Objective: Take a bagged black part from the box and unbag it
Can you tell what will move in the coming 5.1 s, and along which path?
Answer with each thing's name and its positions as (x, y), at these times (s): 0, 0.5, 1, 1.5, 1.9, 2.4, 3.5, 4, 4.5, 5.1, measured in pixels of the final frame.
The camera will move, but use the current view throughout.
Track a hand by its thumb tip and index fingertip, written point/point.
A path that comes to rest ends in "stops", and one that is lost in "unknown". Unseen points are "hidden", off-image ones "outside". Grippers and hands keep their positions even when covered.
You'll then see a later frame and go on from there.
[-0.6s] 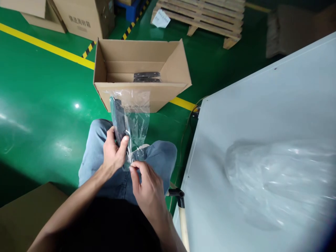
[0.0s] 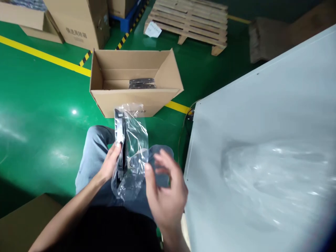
long black plastic part: (121, 148) (129, 175) (146, 183) (142, 193) (151, 194) (147, 199) (155, 195) (156, 197) (146, 192) (130, 158)
clear plastic bag: (131, 150) (143, 182) (159, 184) (155, 199) (155, 196) (156, 200) (163, 195) (168, 198) (161, 193) (139, 153)
left hand: (120, 137)/(126, 139) (128, 159)/(138, 166) (158, 170)/(160, 148) (147, 152)/(149, 160) (145, 165)/(147, 164) (157, 162)/(159, 156) (136, 153)/(142, 162) (152, 173)/(146, 164) (144, 165)/(138, 155) (127, 141)/(116, 139)
right hand: (143, 172)/(150, 156) (165, 157)/(155, 148) (170, 173)/(161, 155) (180, 181)/(169, 163) (178, 180)/(168, 166) (172, 187)/(158, 170) (186, 178)/(176, 168) (185, 178)/(173, 167) (189, 173)/(178, 163) (152, 183)/(168, 164)

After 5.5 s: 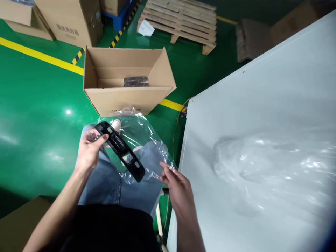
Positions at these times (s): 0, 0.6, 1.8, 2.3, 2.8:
long black plastic part: (120, 150) (122, 164) (95, 163) (100, 120) (110, 116)
clear plastic bag: (136, 145) (137, 144) (125, 138) (98, 100) (101, 97)
left hand: (111, 134)/(100, 136) (113, 141)/(105, 129) (98, 148)/(95, 132) (70, 104)/(58, 110) (91, 97)/(78, 95)
right hand: (163, 165)/(159, 163) (184, 173)/(179, 152) (156, 129)/(152, 131) (168, 127)/(163, 127) unknown

